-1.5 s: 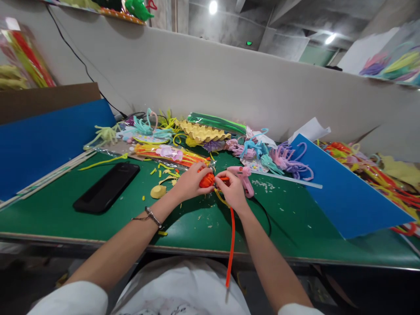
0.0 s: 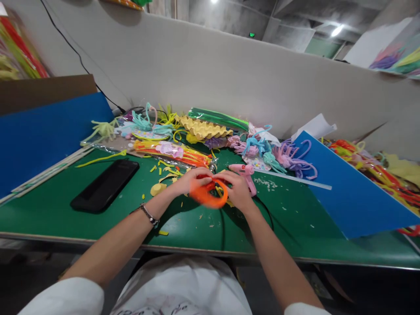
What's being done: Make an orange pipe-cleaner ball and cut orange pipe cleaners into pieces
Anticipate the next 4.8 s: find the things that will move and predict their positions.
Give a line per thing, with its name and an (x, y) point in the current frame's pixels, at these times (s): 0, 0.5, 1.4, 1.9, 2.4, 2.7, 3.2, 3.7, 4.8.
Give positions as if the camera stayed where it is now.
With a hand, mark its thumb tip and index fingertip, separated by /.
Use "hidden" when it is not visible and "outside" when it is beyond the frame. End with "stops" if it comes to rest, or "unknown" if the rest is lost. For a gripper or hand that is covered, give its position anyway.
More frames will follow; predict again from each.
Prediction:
orange pipe-cleaner ball with long tail: (207, 186) (206, 183) (202, 194) (201, 186) (202, 189) (202, 188) (201, 185) (199, 189) (199, 193)
left hand: (213, 179)/(214, 181) (214, 179)/(216, 180) (210, 184)/(212, 191) (204, 182)/(214, 185) (205, 187)/(212, 187) (209, 182)/(210, 185) (209, 181)/(210, 185) (206, 184)/(207, 186) (207, 187)/(209, 189)
right hand: (217, 180)/(210, 182) (214, 179)/(209, 181) (214, 185)/(206, 186) (216, 185)/(210, 184) (212, 186)/(206, 183) (214, 186)/(207, 181) (215, 183)/(207, 182) (215, 187)/(207, 185) (217, 187)/(209, 191)

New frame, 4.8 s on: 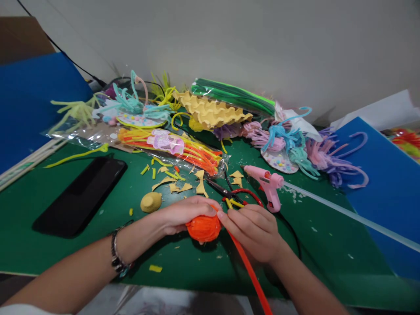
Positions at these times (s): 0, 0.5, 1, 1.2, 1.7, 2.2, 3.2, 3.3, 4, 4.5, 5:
orange pipe-cleaner ball with long tail: (204, 227) (209, 217) (212, 215) (211, 215) (205, 223) (205, 219) (206, 220) (206, 219) (210, 214) (215, 213) (215, 210)
left hand: (217, 216)/(219, 217) (216, 215)/(219, 215) (217, 213)/(220, 210) (216, 211)/(221, 211) (215, 217)/(218, 217) (215, 211)/(218, 213) (220, 198)/(214, 208) (220, 198)/(215, 208) (220, 213)/(219, 202) (216, 222)/(228, 203) (218, 209)/(230, 199)
right hand: (233, 225)/(219, 223) (224, 215)/(219, 216) (220, 211)/(223, 218) (220, 210)/(220, 214) (227, 217)/(217, 212) (226, 217)/(217, 217) (221, 219)/(215, 215) (221, 220)/(214, 216) (225, 216)/(218, 219) (228, 211)/(230, 215) (226, 208)/(224, 207)

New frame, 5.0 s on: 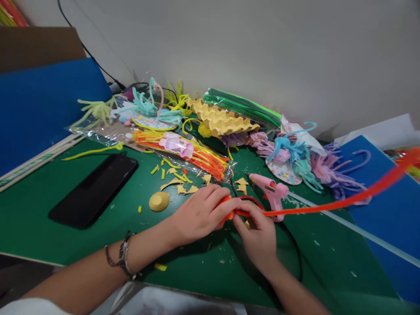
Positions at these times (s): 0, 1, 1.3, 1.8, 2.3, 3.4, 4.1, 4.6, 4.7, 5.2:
orange pipe-cleaner ball with long tail: (223, 213) (231, 209) (223, 207) (224, 211) (227, 214) (228, 216) (224, 210) stops
left hand: (226, 212)/(239, 203) (233, 220)/(247, 211) (233, 222)/(232, 192) (229, 220)/(234, 203) (228, 214)/(236, 203) (230, 221)/(241, 203) (234, 223)/(232, 191) (233, 225)/(234, 198) (234, 226)/(234, 199) (230, 223)/(237, 191)
right hand: (233, 213)/(232, 211) (236, 207)/(240, 219) (238, 211)/(236, 204) (238, 208)/(231, 205) (234, 209)/(231, 219) (237, 208)/(242, 224) (240, 213)/(238, 198) (239, 217)/(224, 213) (239, 216)/(228, 205) (237, 209)/(231, 206)

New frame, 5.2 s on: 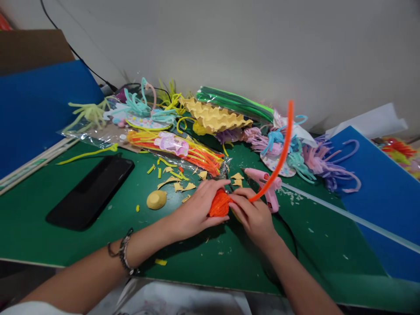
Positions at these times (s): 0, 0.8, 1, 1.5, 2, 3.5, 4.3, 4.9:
orange pipe-cleaner ball with long tail: (219, 204) (216, 198) (213, 197) (211, 213) (204, 221) (201, 221) (201, 224) (205, 228)
left hand: (226, 216)/(231, 185) (223, 208)/(225, 178) (222, 209)/(223, 179) (223, 206)/(226, 198) (222, 196)/(223, 210) (218, 199)/(219, 216) (221, 200)/(221, 218) (228, 210)/(223, 217)
right hand: (232, 202)/(226, 199) (231, 203)/(225, 203) (234, 206)/(221, 202) (235, 210)/(218, 201) (229, 218)/(213, 208) (223, 226)/(221, 225) (220, 237)/(220, 228) (222, 232)/(222, 226)

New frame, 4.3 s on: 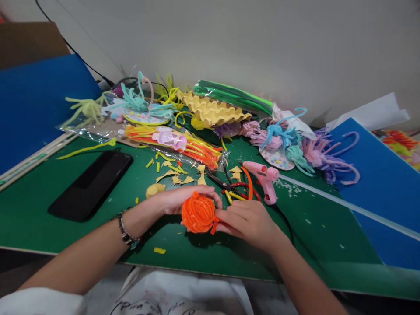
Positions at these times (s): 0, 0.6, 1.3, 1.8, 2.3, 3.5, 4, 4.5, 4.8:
orange pipe-cleaner ball with long tail: (198, 214) (202, 217) (210, 209) (212, 213) (216, 217) (217, 208) (218, 196) (211, 199) (209, 202)
left hand: (218, 190)/(218, 209) (223, 198)/(220, 207) (217, 222)/(221, 198) (220, 229)/(222, 209) (226, 227)/(223, 209) (226, 210)/(223, 204) (221, 206)/(226, 206) (222, 204)/(217, 193) (222, 204)/(217, 193)
right hand: (216, 225)/(216, 218) (219, 221)/(219, 216) (223, 214)/(226, 213) (224, 221)/(228, 215) (232, 209)/(232, 222) (231, 200)/(223, 192) (228, 198)/(224, 205) (226, 204)/(224, 207) (224, 206)/(224, 208)

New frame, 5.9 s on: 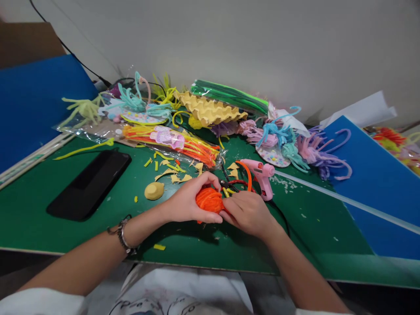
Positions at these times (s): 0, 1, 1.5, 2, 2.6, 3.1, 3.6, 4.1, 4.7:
orange pipe-cleaner ball with long tail: (209, 201) (213, 211) (215, 203) (205, 192) (208, 194) (206, 195) (206, 197) (206, 197) (199, 214)
left hand: (224, 220)/(216, 192) (225, 220)/(222, 211) (225, 220)/(223, 207) (122, 173)/(102, 155) (112, 165)/(96, 151) (84, 191)/(74, 167) (90, 188)/(73, 166) (90, 190)/(75, 168) (191, 224)/(195, 234)
right hand: (219, 211)/(228, 212) (221, 204)/(228, 218) (219, 200)/(226, 213) (218, 195)/(226, 207) (219, 198)/(227, 210) (217, 200)/(222, 210) (217, 200)/(220, 211) (217, 200)/(224, 212) (210, 208)/(215, 215)

